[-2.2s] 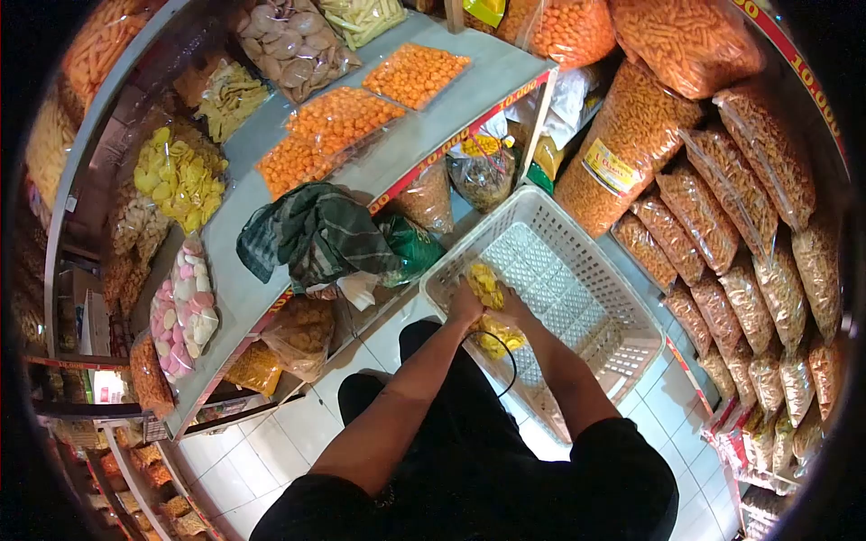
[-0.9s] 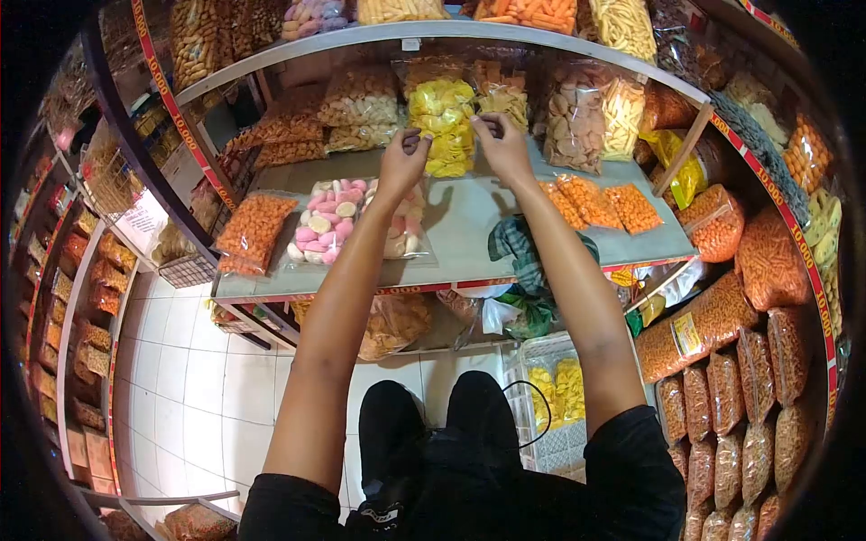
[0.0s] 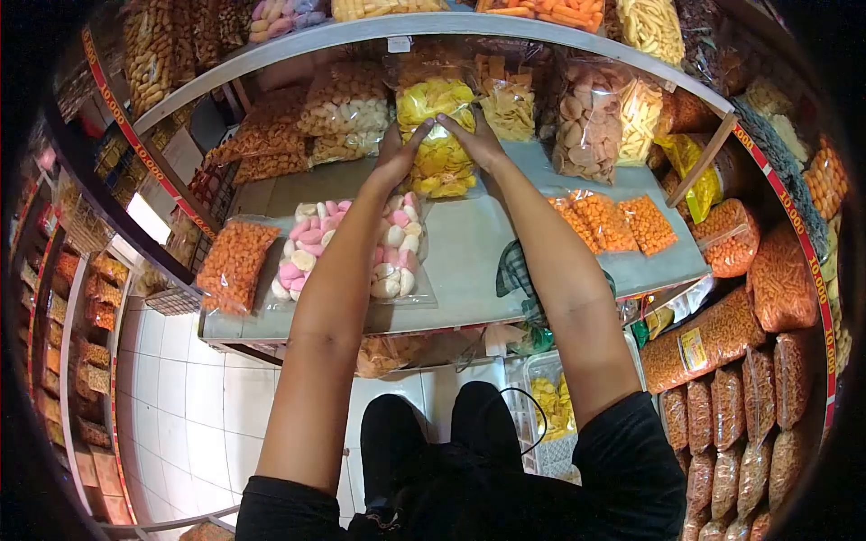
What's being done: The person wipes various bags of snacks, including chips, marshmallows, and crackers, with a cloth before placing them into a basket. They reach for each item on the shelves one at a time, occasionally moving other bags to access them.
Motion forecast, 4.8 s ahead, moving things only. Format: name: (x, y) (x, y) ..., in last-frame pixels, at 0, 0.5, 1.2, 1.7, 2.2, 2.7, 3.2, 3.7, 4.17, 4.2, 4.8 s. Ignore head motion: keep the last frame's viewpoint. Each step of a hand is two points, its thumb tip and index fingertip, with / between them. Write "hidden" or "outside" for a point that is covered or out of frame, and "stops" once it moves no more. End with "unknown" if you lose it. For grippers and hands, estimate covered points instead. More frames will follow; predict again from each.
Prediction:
stacked bags of yellow chips: (438, 137) (479, 137) (690, 304) (688, 410) (614, 450) (581, 474) (568, 473) stops
left hand: (436, 119)/(420, 116) (472, 103)/(452, 102) (723, 275)/(685, 224) (687, 391)/(682, 375) (600, 429)/(598, 438) (572, 460)/(566, 466) (550, 465)/(557, 438) (559, 446)/(556, 445) (556, 462)/(558, 445) (556, 462)/(557, 448) (556, 427)/(547, 414)
right hand: (440, 119)/(471, 105) (492, 88)/(523, 97) (743, 279)/(710, 244) (702, 404)/(723, 377) (615, 452)/(645, 424) (576, 480)/(608, 452) (558, 483)/(591, 462) (552, 492)/(581, 468) (557, 480)/(579, 467) (559, 478)/(580, 466) (562, 425)/(568, 428)

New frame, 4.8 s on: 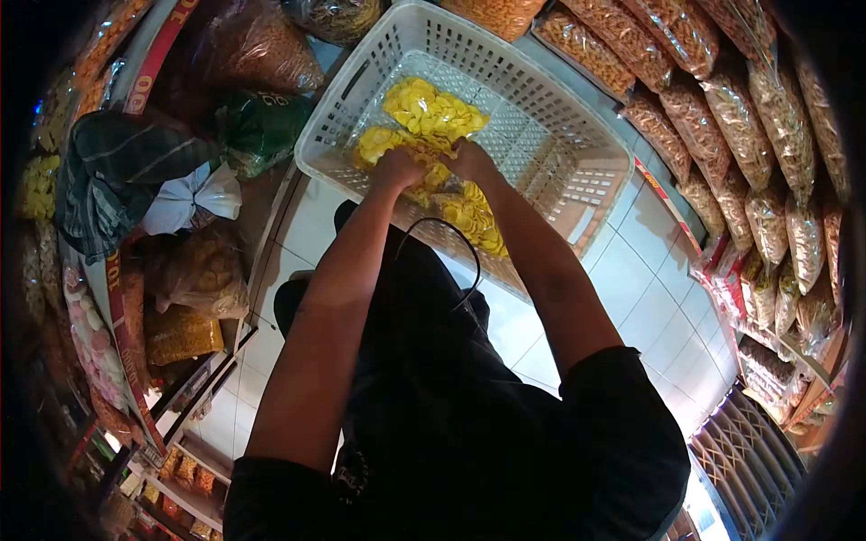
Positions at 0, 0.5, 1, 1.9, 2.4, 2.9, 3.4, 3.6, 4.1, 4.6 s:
bag of yellow chips: (433, 110) (433, 110) (424, 110) (404, 128) (392, 135) (395, 147) (404, 138) (413, 144) (402, 147) (404, 130)
bag of yellow chips: (399, 158) (403, 161) (398, 178) (397, 180) (392, 178) (393, 186) (395, 181) (397, 179) (395, 182) (398, 173)
left hand: (428, 169)/(409, 163) (390, 144)/(356, 128) (386, 153)/(363, 133) (378, 158)/(354, 124) (374, 155)/(372, 110) (379, 166)/(373, 122) (385, 156)/(372, 119) (392, 153)/(394, 108) (372, 180)/(387, 130) (380, 173)/(400, 151)
right hand: (438, 159)/(455, 151) (427, 175)/(448, 147) (429, 136)/(440, 115) (420, 157)/(435, 132) (423, 166)/(417, 143) (420, 182)/(412, 163) (417, 172)/(431, 141) (422, 176)/(439, 138) (430, 183)/(415, 150) (435, 162)/(435, 131)

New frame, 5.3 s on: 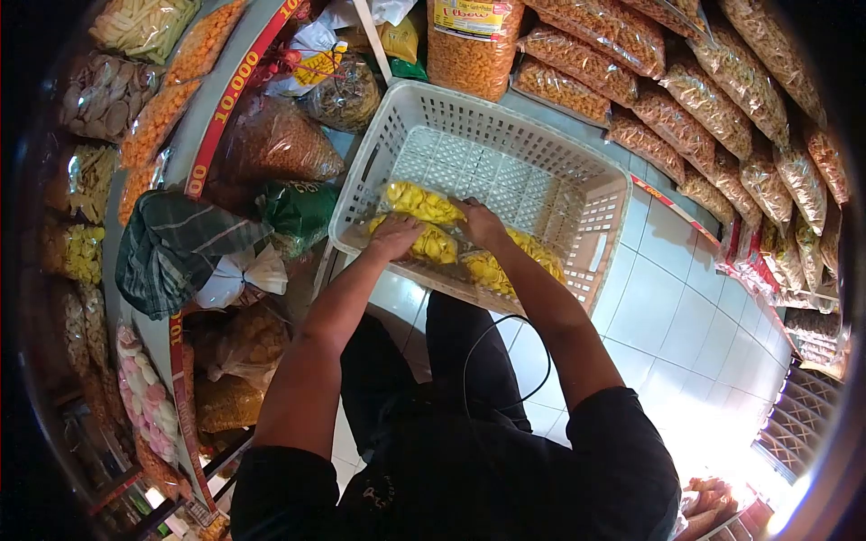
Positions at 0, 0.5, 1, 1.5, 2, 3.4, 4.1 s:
bag of yellow chips: (421, 241) (420, 244) (420, 249) (415, 247) (415, 249) (402, 249) (402, 249)
left hand: (407, 239)/(418, 225) (408, 253)/(413, 228) (412, 242)/(407, 210) (405, 237)/(396, 204) (405, 236)/(394, 208) (44, 331)/(47, 316) (53, 244)/(59, 259)
right hand: (460, 222)/(454, 195) (445, 237)/(449, 201) (454, 240)/(451, 218) (456, 239)/(450, 225) (455, 234)/(451, 225) (47, 311)/(56, 294) (63, 249)/(68, 214)

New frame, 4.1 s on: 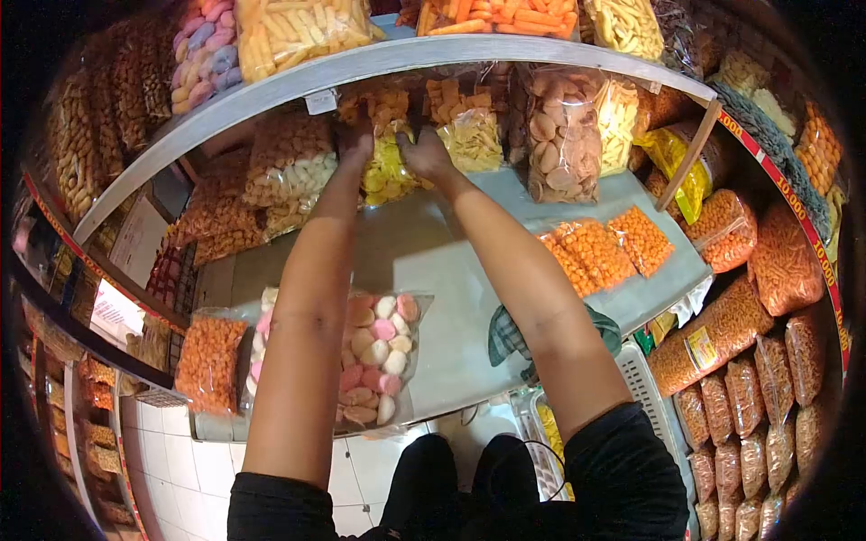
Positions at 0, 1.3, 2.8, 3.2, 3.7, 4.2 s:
stacked bags of yellow chips: (387, 158) (394, 147) (419, 232) (544, 389) (652, 469) (671, 445)
left hand: (368, 102)/(341, 110) (357, 100)/(352, 101) (361, 139)/(395, 163) (430, 287)/(523, 272) (671, 496)/(686, 446) (673, 414)/(679, 408)
right hand: (395, 135)/(421, 125) (394, 85)/(394, 82) (412, 138)/(393, 180) (601, 290)/(520, 283) (743, 377)/(694, 360) (718, 436)/(689, 410)

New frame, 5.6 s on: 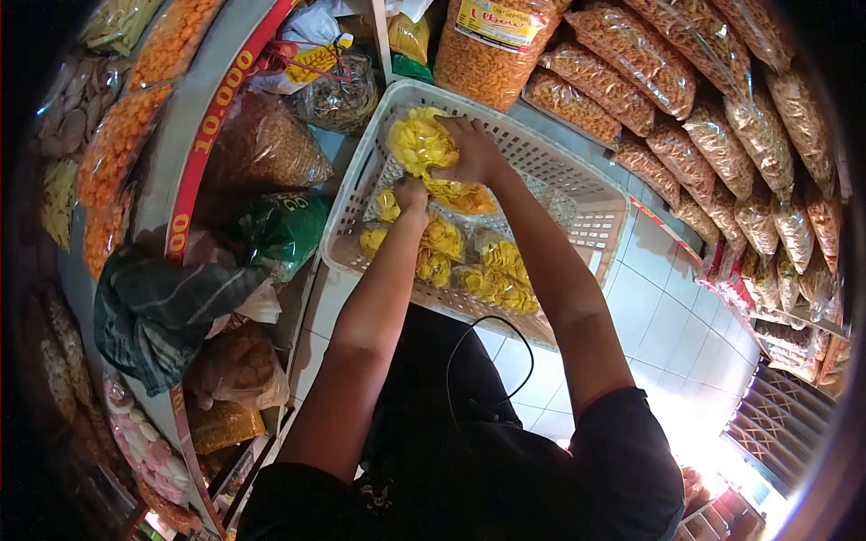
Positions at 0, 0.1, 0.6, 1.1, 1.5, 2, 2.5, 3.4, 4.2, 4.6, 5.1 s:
stacked bags of cream-colored puffed crackers: (61, 362) (61, 362) (61, 362) (61, 362) (61, 362) (61, 362) (61, 362) (60, 353) (60, 346) (52, 341) hidden
left hand: (407, 166)/(416, 167) (401, 160)/(418, 159) (390, 150)/(416, 143) (400, 144)/(381, 164) (403, 162)/(380, 151) (376, 208)/(376, 191) (141, 500)/(122, 470) unknown
right hand: (436, 174)/(440, 117) (434, 176)/(434, 122) (418, 178)/(414, 137) (423, 187)/(436, 143) (424, 194)/(437, 158) (392, 188)/(398, 174) (144, 435)/(147, 411) (41, 334)/(60, 296) (41, 319)/(51, 335) unknown

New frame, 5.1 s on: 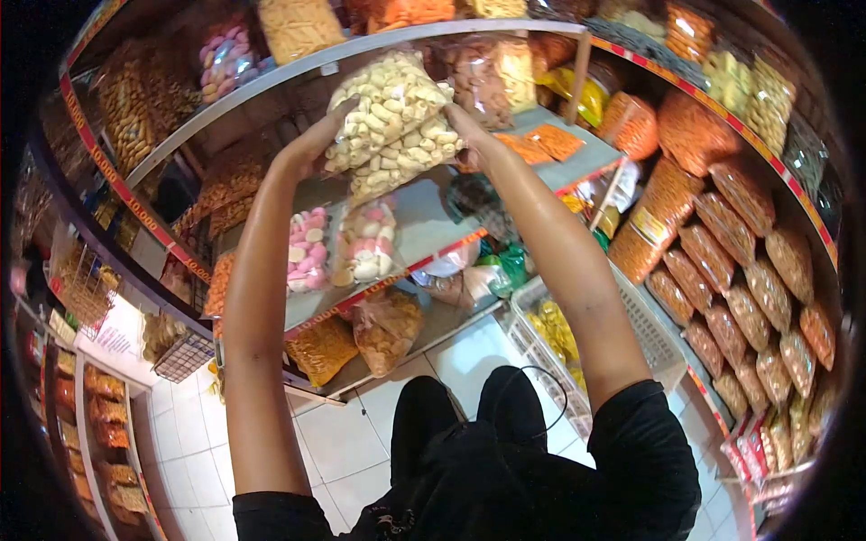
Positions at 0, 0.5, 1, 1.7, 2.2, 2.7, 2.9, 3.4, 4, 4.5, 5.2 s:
stacked bags of cream-colored puffed crackers: (392, 124) (586, 157) (696, 244) (652, 323) (642, 340) (640, 343) (625, 344) (624, 343) (630, 338) (630, 338) hidden
left hand: (356, 100)/(359, 121) (561, 101)/(536, 103) (679, 237)/(657, 218) (629, 318)/(633, 332) (623, 329)/(623, 348) (619, 338)/(629, 354) (610, 345)/(617, 359) (612, 357)/(614, 360) (586, 257)/(587, 255) (287, 139)/(288, 141) (215, 185)/(201, 191)
right hand: (431, 96)/(411, 115) (640, 129)/(607, 128) (727, 246)/(710, 246) (669, 328)/(676, 310) (653, 341)/(659, 323) (651, 345)/(655, 325) (635, 348)/(641, 326) (633, 345)/(641, 329) (606, 253)/(609, 252) (342, 149)/(353, 155) (257, 152)/(260, 171)

